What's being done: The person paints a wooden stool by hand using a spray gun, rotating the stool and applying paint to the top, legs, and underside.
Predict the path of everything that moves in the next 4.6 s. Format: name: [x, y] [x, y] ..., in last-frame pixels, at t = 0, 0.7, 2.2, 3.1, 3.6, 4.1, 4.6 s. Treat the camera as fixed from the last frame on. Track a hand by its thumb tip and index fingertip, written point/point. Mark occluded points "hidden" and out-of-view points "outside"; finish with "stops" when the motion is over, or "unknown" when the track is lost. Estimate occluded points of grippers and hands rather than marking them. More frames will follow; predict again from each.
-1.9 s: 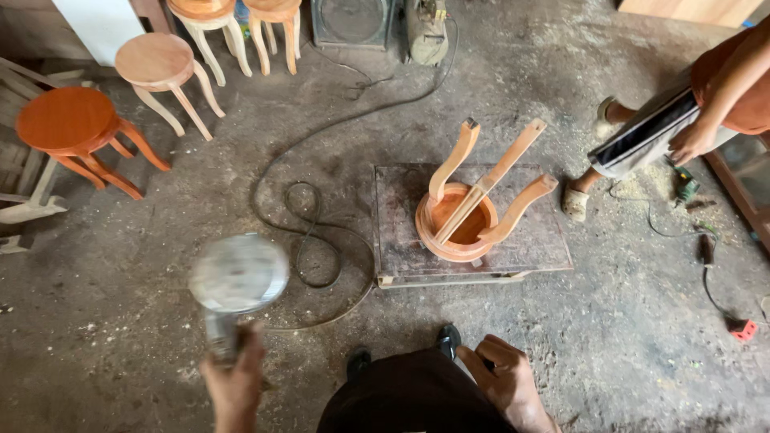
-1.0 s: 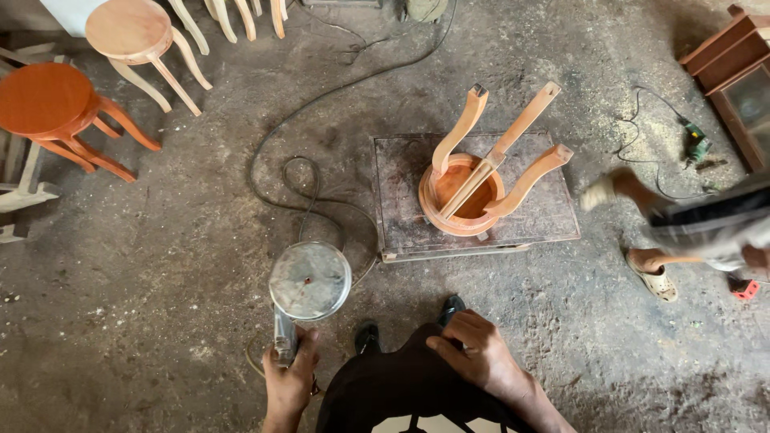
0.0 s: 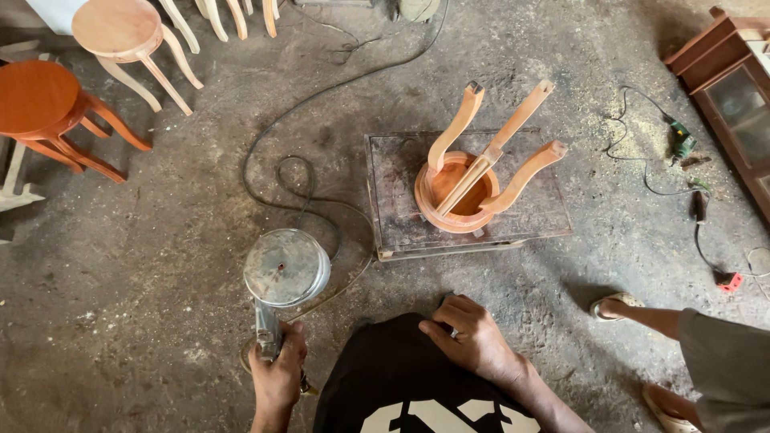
metal spray gun with paint cup: [280, 286] [287, 290] [351, 264] [453, 215] [381, 246] [400, 223] [472, 175]
yellow air hose: [315, 306] [315, 306] [315, 306] [279, 351] [301, 373] [296, 376] hidden
left hand: [297, 330]/[297, 340] [303, 334]/[300, 345] [352, 324]/[345, 338] [402, 310]/[409, 295] [403, 335]/[406, 306] [387, 321]/[394, 293] [458, 287]/[466, 276]
right hand: [424, 327]/[437, 326] [420, 329]/[434, 327] [390, 346]/[397, 298] [406, 281]/[395, 257] [375, 319]/[359, 290] [376, 310]/[374, 267] [459, 269]/[454, 235]

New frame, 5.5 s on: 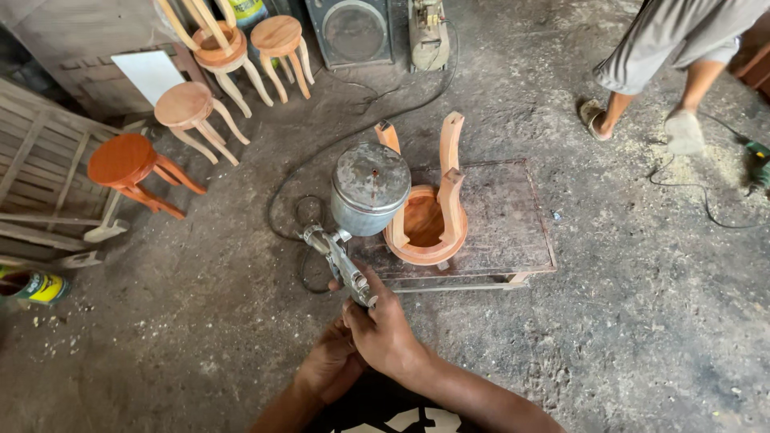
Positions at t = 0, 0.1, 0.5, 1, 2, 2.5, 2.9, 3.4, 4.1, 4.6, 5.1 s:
metal spray gun with paint cup: [354, 223] [358, 217] [359, 216] [440, 252] [390, 260] [377, 262] [359, 239] [364, 239] [356, 245] [357, 227] [361, 215]
yellow air hose: hidden hidden hidden [427, 344] [353, 335] [325, 332] stops
left hand: [364, 330]/[373, 312] [364, 330]/[374, 308] [365, 312]/[372, 294] [353, 277]/[365, 273] [400, 270]/[362, 206] [399, 257]/[380, 211] [379, 253]/[340, 187] [386, 247]/[368, 195] [389, 246]/[361, 188] [375, 230]/[355, 181] [382, 212]/[353, 166]
right hand: [350, 303]/[344, 263] [351, 299]/[344, 263] [358, 296]/[352, 262] [428, 304]/[416, 299] [406, 324]/[406, 301] [393, 327]/[393, 299] [375, 304]/[378, 279] [386, 242]/[396, 204] [345, 238]/[355, 185] [360, 205]/[384, 162] [367, 188]/[404, 120]

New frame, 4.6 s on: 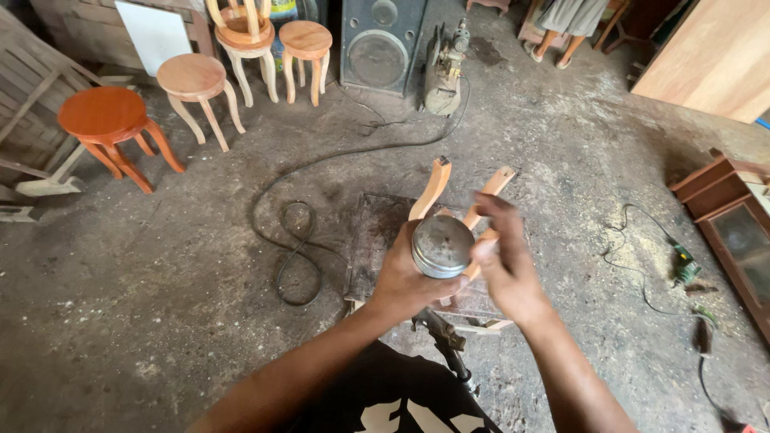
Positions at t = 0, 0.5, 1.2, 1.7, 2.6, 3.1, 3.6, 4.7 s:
metal spray gun with paint cup: [439, 274] [444, 262] [438, 290] [424, 269] [454, 251] [476, 209] [489, 212] [504, 232]
yellow air hose: [334, 363] [334, 363] [334, 363] [334, 363] [334, 363] [443, 359] [420, 361] [419, 368]
left hand: [465, 282]/[436, 225] [469, 264]/[438, 211] [467, 262]/[448, 216] [443, 280]/[430, 223] [372, 237]/[375, 232] [421, 298]/[422, 291] [427, 310]/[433, 306] [433, 318]/[439, 316]
right hand: [467, 259]/[470, 213] [543, 264]/[560, 195] [364, 219]/[375, 151] [480, 285]/[468, 257] [435, 321]/[424, 312] [444, 268]/[432, 263] [436, 267]/[425, 260] [445, 281]/[436, 274]

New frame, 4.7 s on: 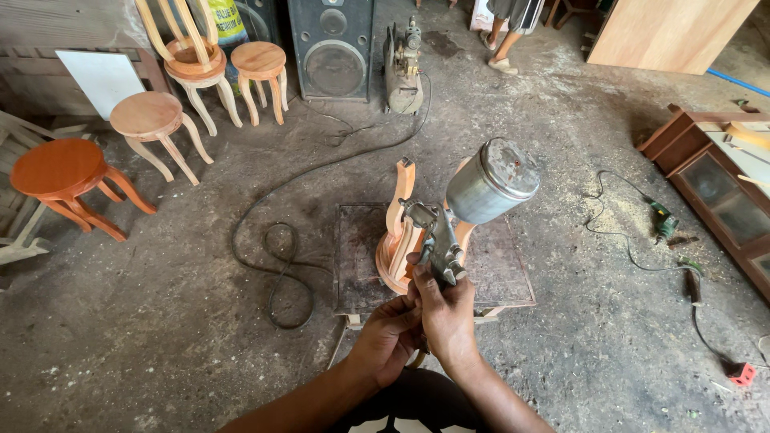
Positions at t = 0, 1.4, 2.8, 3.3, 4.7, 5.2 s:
metal spray gun with paint cup: [467, 210] [472, 215] [522, 249] [565, 246] [581, 255] [618, 222]
yellow air hose: [416, 361] [419, 362] [465, 384] [472, 374] [481, 387] [411, 372]
left hand: [416, 307]/[422, 305] [420, 309]/[428, 311] [466, 341]/[469, 333] [486, 367]/[487, 337] [485, 415]/[496, 360] [340, 361]/[333, 366]
right hand: [419, 268]/[410, 263] [424, 275]/[414, 265] [488, 307]/[478, 299] [517, 315]/[507, 299] [540, 309]/[529, 288] [576, 268]/[560, 259]

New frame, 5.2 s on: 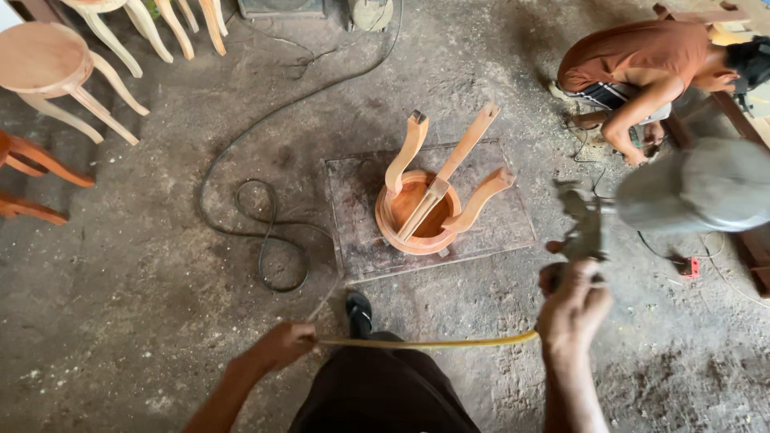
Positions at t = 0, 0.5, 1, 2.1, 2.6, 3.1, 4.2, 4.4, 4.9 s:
metal spray gun with paint cup: [638, 210] [507, 191] [529, 181] [447, 205] [466, 203] [513, 186] [562, 147] [577, 122] [474, 144]
yellow air hose: [397, 344] [363, 283] [351, 249] [322, 262] [324, 255] [323, 254] [441, 311] [476, 312] [496, 303]
left hand: [324, 345]/[317, 349] [352, 279]/[346, 273] [343, 245]/[336, 240] [363, 285]/[366, 284] [367, 283]/[368, 279] [367, 280]/[364, 277] [434, 313]/[427, 307] [472, 316]/[464, 316] [538, 281]/[532, 275]
right hand: [592, 263]/[565, 244] [487, 231]/[490, 242] [487, 215]/[495, 223] [428, 235]/[442, 237] [442, 237]/[454, 236] [479, 225]/[477, 219] [564, 208]/[528, 196] [587, 182]/[548, 172] [503, 178]/[497, 171]

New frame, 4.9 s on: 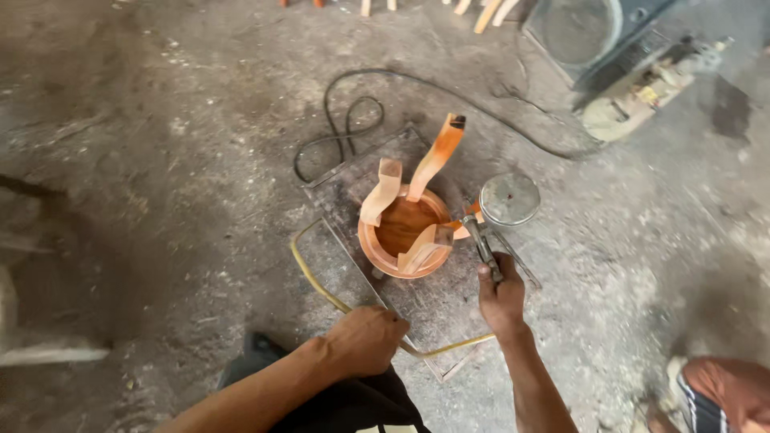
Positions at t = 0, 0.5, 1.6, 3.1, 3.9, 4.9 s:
metal spray gun with paint cup: [497, 216] [464, 218] [526, 212] [520, 198] [458, 195] [442, 201]
yellow air hose: [346, 310] [366, 308] [364, 300] [374, 284] [381, 288] [373, 290]
left hand: [391, 342]/[395, 336] [414, 351]/[417, 342] [412, 352]/[418, 340] [421, 341]/[420, 333] [417, 339]/[425, 331] [415, 336]/[417, 330]
right hand: [482, 264]/[490, 259] [454, 257]/[463, 253] [491, 259]/[500, 247] [495, 250]/[504, 244] [449, 238]/[461, 233] [441, 244]/[444, 233]

